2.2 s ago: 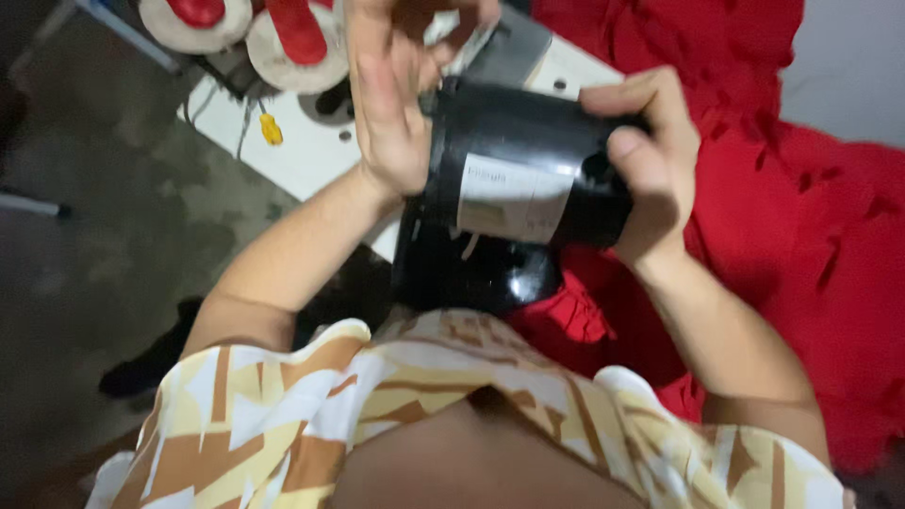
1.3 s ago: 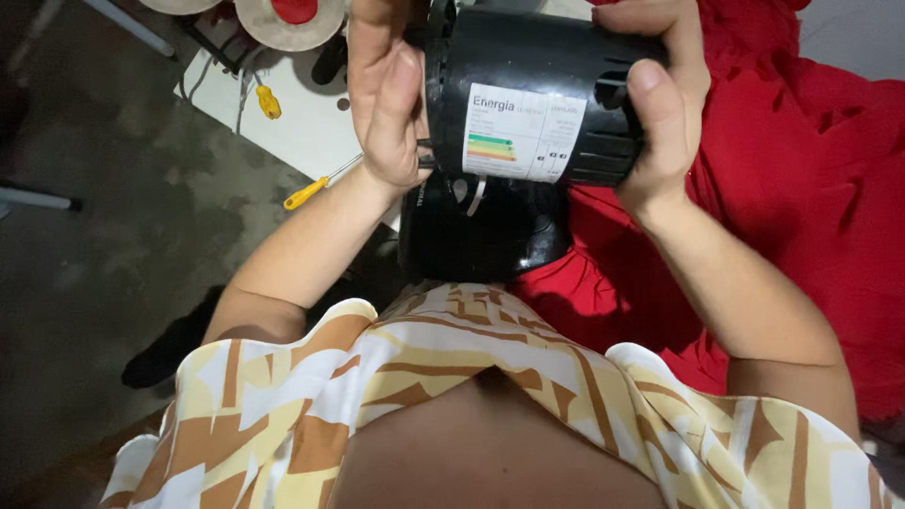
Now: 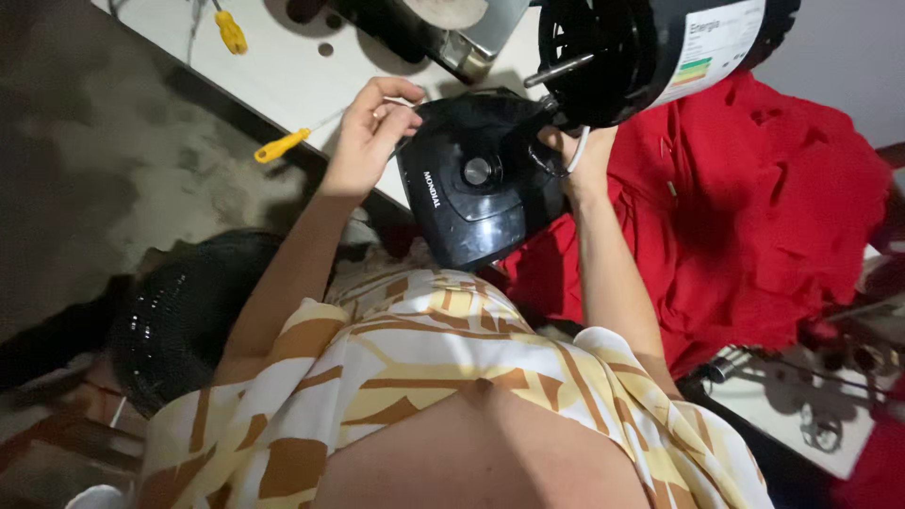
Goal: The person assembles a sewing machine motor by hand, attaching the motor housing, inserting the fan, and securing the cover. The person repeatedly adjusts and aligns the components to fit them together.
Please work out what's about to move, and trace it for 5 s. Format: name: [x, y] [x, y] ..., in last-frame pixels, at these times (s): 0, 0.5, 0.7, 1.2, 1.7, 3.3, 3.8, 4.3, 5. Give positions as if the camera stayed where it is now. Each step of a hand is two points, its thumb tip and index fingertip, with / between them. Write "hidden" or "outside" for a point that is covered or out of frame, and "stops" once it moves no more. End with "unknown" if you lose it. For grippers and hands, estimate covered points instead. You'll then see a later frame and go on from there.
black table fan body (motor housing and base): [552, 113] [542, 136] [545, 135] [581, 119] [567, 120] [624, 115] [644, 109] [672, 110] [659, 120]
round black vented motor cover: [594, 54] [599, 102] [592, 109] [606, 127] [607, 159] [681, 185] [704, 189] [722, 186] [717, 204]
left hand: [406, 113]/[414, 93] [495, 179]/[488, 97] [489, 128]/[498, 35] [524, 166]/[544, 142] [497, 170]/[532, 100] unknown
right hand: [545, 137]/[567, 105] [566, 114]/[554, 100] [569, 113]/[555, 101] [530, 155]/[548, 118] [551, 123]/[562, 98] [593, 192]/[772, 137] [608, 175]/[767, 135] [630, 228]/[799, 187] [813, 232]/[782, 170]

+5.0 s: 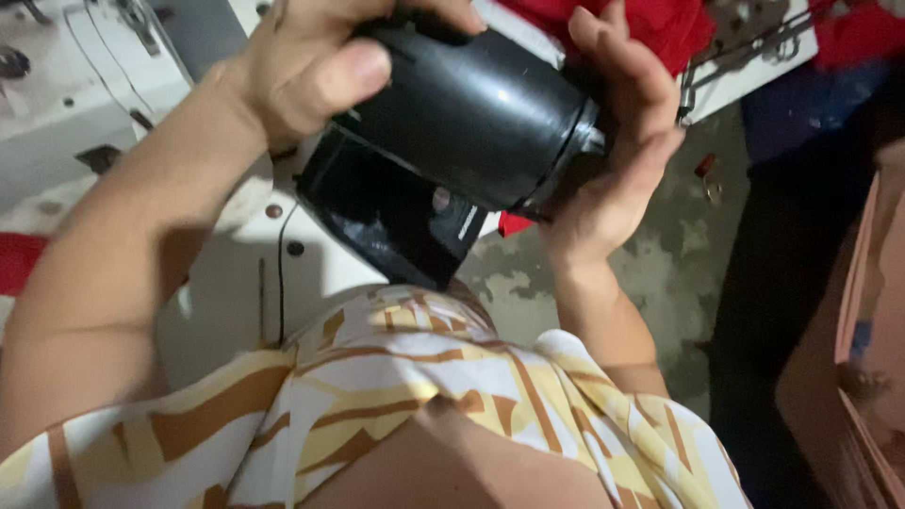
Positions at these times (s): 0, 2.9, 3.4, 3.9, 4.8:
black table fan body (motor housing and base): [438, 141] [455, 233] [449, 187] [442, 141] [452, 121]
round black vented motor cover: [568, 158] hidden hidden [569, 153] [588, 154]
left hand: [366, 63]/[438, 35] [290, 258]/[272, 178] unknown

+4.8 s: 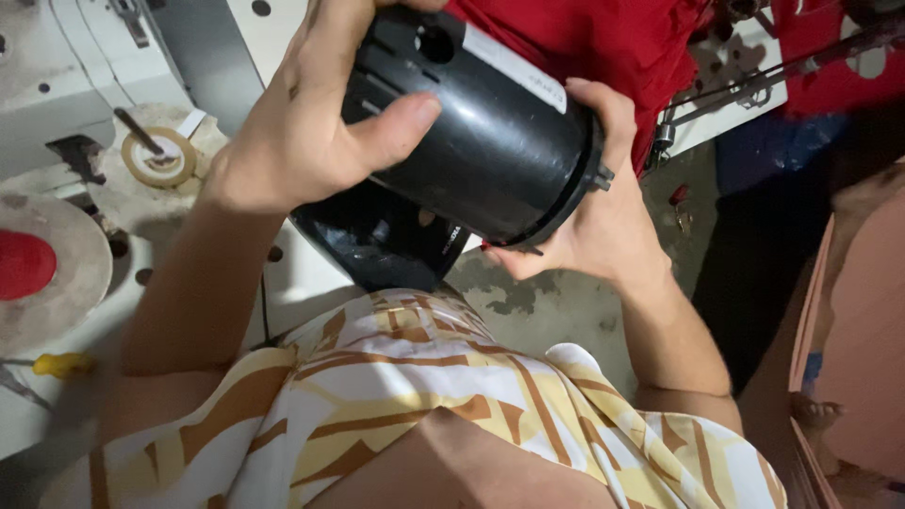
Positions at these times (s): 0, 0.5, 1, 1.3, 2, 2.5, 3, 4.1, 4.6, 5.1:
black table fan body (motor housing and base): [445, 156] [439, 147] [440, 138] [442, 149] [444, 159] [468, 189] [486, 191] [503, 215] [511, 159] [546, 149]
round black vented motor cover: [573, 191] [572, 186] [575, 185] [586, 191] [581, 190] [607, 210] [605, 216] [542, 168] [524, 152] [554, 164]
left hand: [420, 125]/[411, 19] [405, 113]/outside [399, 97]/outside [400, 109]/outside [393, 110]/[390, 19] [428, 148]/[426, 67] [438, 156]/[432, 68] [513, 244]/[448, 184] unknown
right hand: [490, 252]/[582, 89] [487, 269]/[587, 73] [496, 275]/[582, 73] [508, 284]/[584, 77] [498, 281]/[573, 83] [513, 276]/[621, 112] [512, 274]/[633, 124] unknown

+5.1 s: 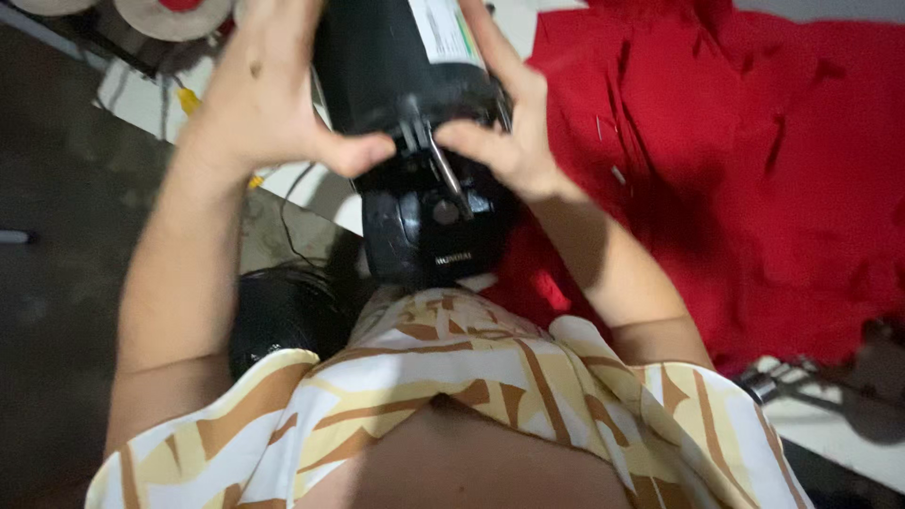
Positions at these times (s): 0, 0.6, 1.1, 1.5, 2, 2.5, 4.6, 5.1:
black table fan body (motor housing and base): [417, 99] [386, 79] [359, 76] [359, 93] [366, 91] [372, 89] [412, 127] [409, 47]
round black vented motor cover: [424, 120] [406, 128] [400, 139] [395, 137] [405, 129] [392, 129] [440, 46] [451, 47]
right hand: [442, 133]/outside [426, 154]/[456, 12] [426, 134]/[444, 20] [421, 148]/[442, 8] [421, 151]/outside [411, 145]/outside [463, 57]/outside [492, 138]/outside

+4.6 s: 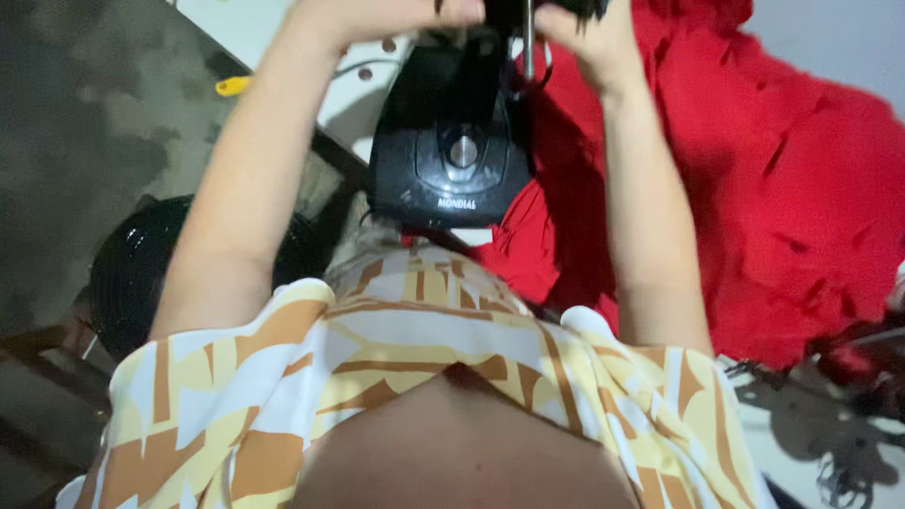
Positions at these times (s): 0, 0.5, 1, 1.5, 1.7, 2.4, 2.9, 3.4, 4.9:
black table fan body (motor housing and base): [467, 85] outside outside outside outside outside outside outside [599, 22]
round black vented motor cover: [523, 11] outside outside outside outside outside outside outside [630, 2]
left hand: [481, 23]/outside [520, 53]/outside [580, 65]/outside [580, 56]/outside [588, 50]/outside [601, 66]/outside [591, 86]/outside [595, 76]/outside [527, 18]/outside
right hand: [536, 32]/outside [588, 107]/outside [670, 22]/outside [679, 5]/outside outside [685, 6]/outside [724, 16]/outside [676, 78]/outside [703, 66]/outside

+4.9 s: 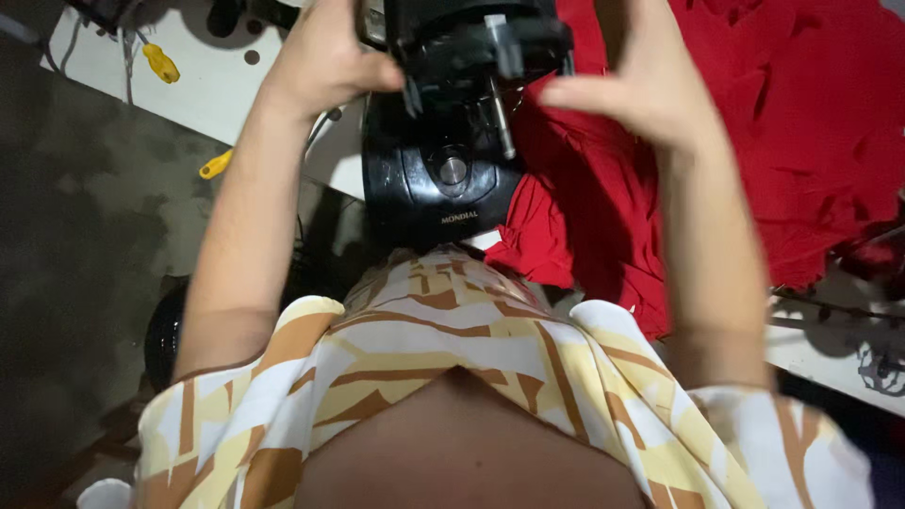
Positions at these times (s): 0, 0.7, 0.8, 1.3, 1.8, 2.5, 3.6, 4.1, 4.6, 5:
round black vented motor cover: [484, 59] [456, 27] [456, 27] [471, 162] [480, 187] [496, 195] [575, 186] [546, 174] [527, 134] [499, 105]
left hand: [406, 83]/outside [363, 149]/[355, 114] [367, 128]/[342, 73] [420, 194]/[450, 178] [434, 228]/[447, 216] [440, 199]/[452, 187] [479, 216]/[490, 169] [471, 209]/[483, 194] [455, 175]/[463, 122] [420, 106]/[409, 57]
right hand: [571, 106]/outside [537, 125]/[534, 107] [538, 84]/[541, 60] [515, 146]/[534, 116] [516, 183]/[532, 171] [574, 218]/[545, 136] [553, 195]/[522, 141] [525, 183]/[498, 153] [520, 147]/[540, 119] [543, 119]/[553, 102]

